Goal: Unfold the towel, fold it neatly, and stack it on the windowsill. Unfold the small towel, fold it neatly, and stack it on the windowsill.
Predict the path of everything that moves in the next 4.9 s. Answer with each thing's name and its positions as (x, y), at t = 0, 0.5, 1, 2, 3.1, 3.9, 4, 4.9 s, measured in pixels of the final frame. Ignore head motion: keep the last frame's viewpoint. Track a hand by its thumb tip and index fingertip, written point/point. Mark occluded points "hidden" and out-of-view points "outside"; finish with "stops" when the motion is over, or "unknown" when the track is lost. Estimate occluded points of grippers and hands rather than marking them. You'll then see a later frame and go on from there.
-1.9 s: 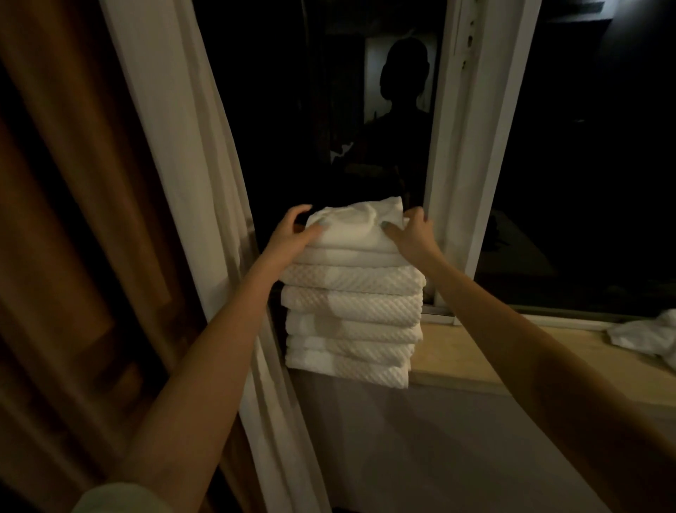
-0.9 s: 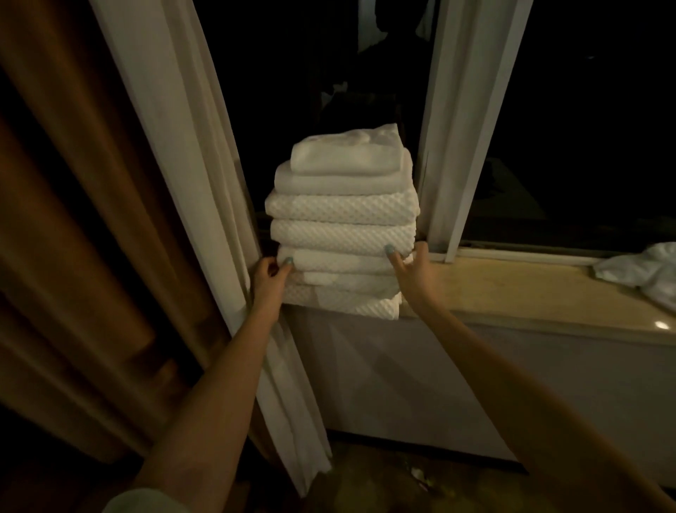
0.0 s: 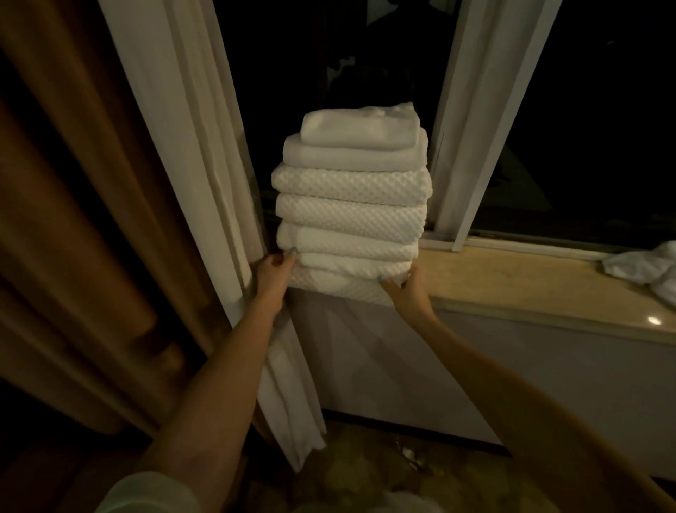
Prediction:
stack of folded white towels: (353, 224) (357, 222) (352, 223) (350, 218) (412, 224) stops
left hand: (295, 251)/(296, 258) (296, 261)/(293, 257) (308, 252)/(293, 255) (350, 277)/(317, 257) (653, 291)/(648, 279) outside outside outside
right hand: (374, 272)/(397, 256) (396, 264)/(406, 262) (387, 266)/(403, 255) (396, 265)/(410, 267) outside outside outside outside

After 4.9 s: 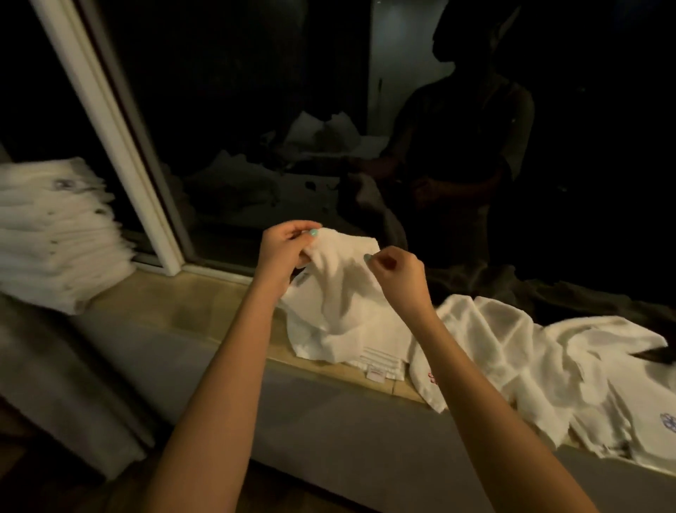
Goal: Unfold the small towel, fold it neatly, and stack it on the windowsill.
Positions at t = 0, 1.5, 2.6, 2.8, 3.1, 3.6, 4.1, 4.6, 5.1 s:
small white towel: (340, 286) (239, 275) (175, 318) (227, 324) (213, 308) (212, 320) (223, 288) (213, 303) (242, 307)
left hand: (312, 235)/(320, 228) (228, 199)/(226, 202) (193, 219)/(179, 220) (217, 272)/(212, 264) (223, 250)/(208, 250) (214, 238)/(220, 216) (235, 226)/(256, 212) (236, 231)/(252, 199) (241, 244)/(253, 233)
right hand: (367, 256)/(371, 267) (283, 214)/(281, 220) (250, 232)/(252, 246) (259, 231)/(267, 244) (283, 251)/(292, 255) (276, 240)/(286, 232) (270, 256)/(285, 262) (280, 289)/(272, 307) (299, 293)/(306, 292)

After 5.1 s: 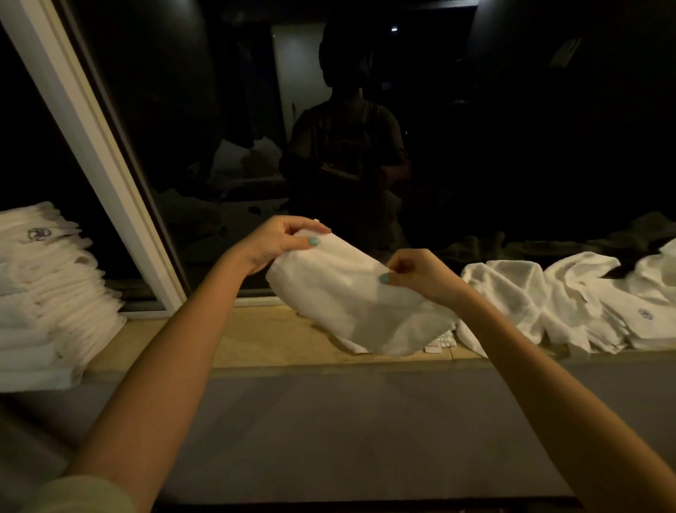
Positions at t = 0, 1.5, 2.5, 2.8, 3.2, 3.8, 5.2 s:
small white towel: (354, 296) (392, 327) (374, 315) (367, 327) (370, 321) (368, 327) (376, 297)
left hand: (318, 244)/(330, 231) (362, 297)/(356, 295) (341, 289)/(334, 282) (350, 305)/(327, 300) (356, 299)/(341, 294) (356, 297)/(341, 295) (347, 278)/(350, 258)
right hand: (380, 279)/(386, 276) (397, 297)/(395, 298) (411, 288)/(407, 284) (399, 293)/(396, 296) (398, 279)/(397, 278) (404, 289)/(404, 283) (404, 255)/(403, 261)

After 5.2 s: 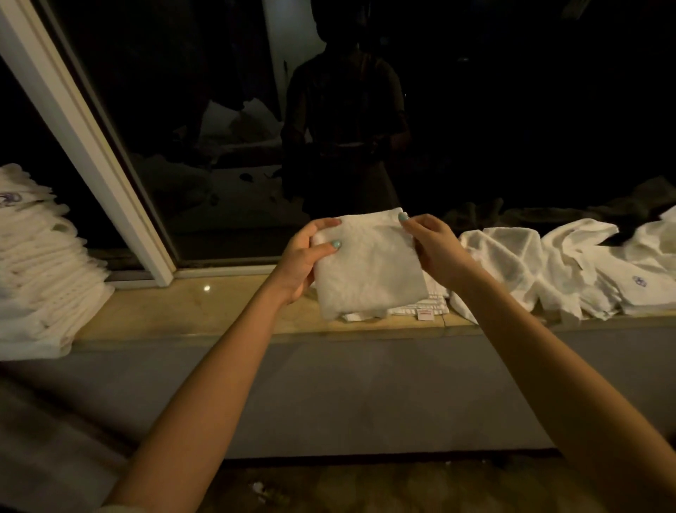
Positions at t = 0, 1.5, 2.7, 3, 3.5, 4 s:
small white towel: (369, 264) (432, 243) (456, 221) (451, 227) (424, 228) (421, 247)
small white towel with red flower: hidden (347, 260) (347, 260) (361, 270) (336, 253) (346, 273)
left hand: (339, 245)/(342, 224) (377, 281)/(371, 262) (401, 295)/(386, 252) (367, 289)/(372, 275) (302, 232)/(301, 225) (371, 257)/(377, 250)
right hand: (399, 221)/(398, 228) (410, 280)/(410, 255) (428, 266)/(425, 246) (441, 260)/(432, 241) (425, 256)/(424, 224) (429, 273)/(430, 249)

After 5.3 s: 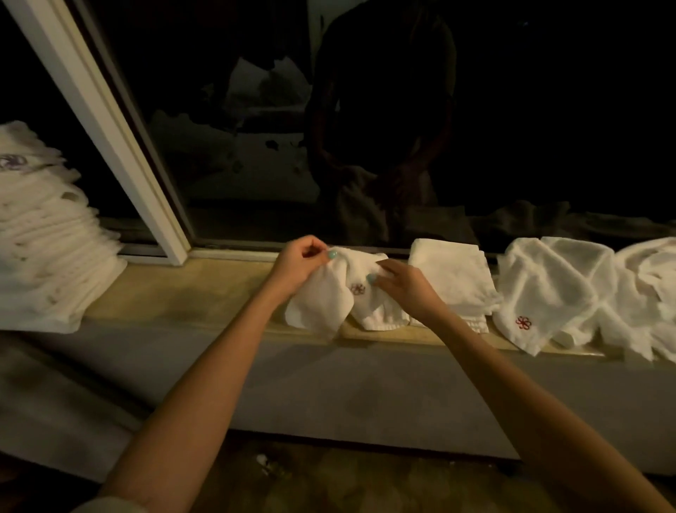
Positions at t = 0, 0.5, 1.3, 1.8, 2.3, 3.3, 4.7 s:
small white towel with red flower: (346, 292) (365, 277) (407, 347) (355, 329) (351, 306) (374, 323) (400, 364)
left hand: (333, 253)/(331, 253) (356, 220)/(355, 194) (387, 280)/(389, 273) (355, 251)/(355, 238) (322, 224)/(325, 229) (303, 245)/(302, 248) (393, 314)/(392, 304)
right hand: (372, 275)/(372, 266) (364, 210)/(360, 206) (409, 282)/(414, 271) (412, 321)/(403, 315) (390, 316)/(394, 323) (447, 290)/(447, 289) (416, 303)/(415, 306)

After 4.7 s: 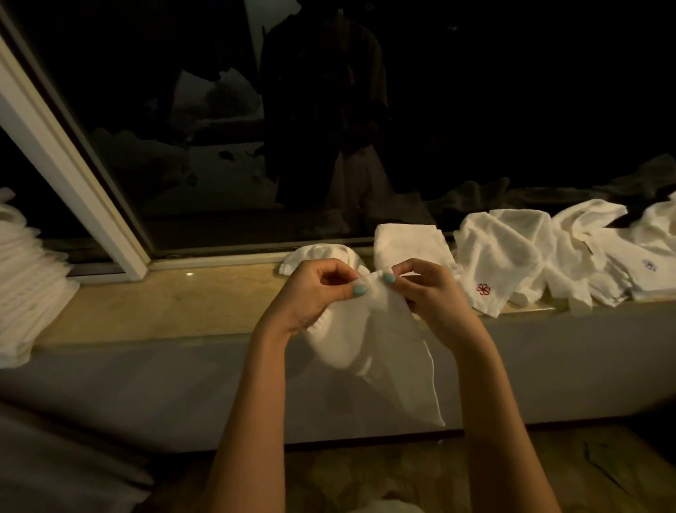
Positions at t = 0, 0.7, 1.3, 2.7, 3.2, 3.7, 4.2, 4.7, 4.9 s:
small white towel with red flower: (375, 333) (371, 336) (355, 320) (367, 218) (390, 214) (393, 223) (395, 229) (411, 227) (427, 229)
left hand: (363, 290)/(362, 279) (369, 284)/(366, 280) (356, 262)/(353, 258) (342, 164)/(346, 167) (351, 263)/(361, 263) (322, 251)/(329, 236) (340, 240)/(345, 243) (370, 268)/(374, 279) (376, 260)/(384, 280)
right hand: (384, 275)/(383, 279) (375, 274)/(374, 279) (374, 256)/(370, 272) (402, 125)/(399, 128) (436, 147)/(433, 149) (463, 176)/(461, 179) (439, 181)/(432, 183) (449, 170)/(443, 182) (462, 173)/(463, 181)

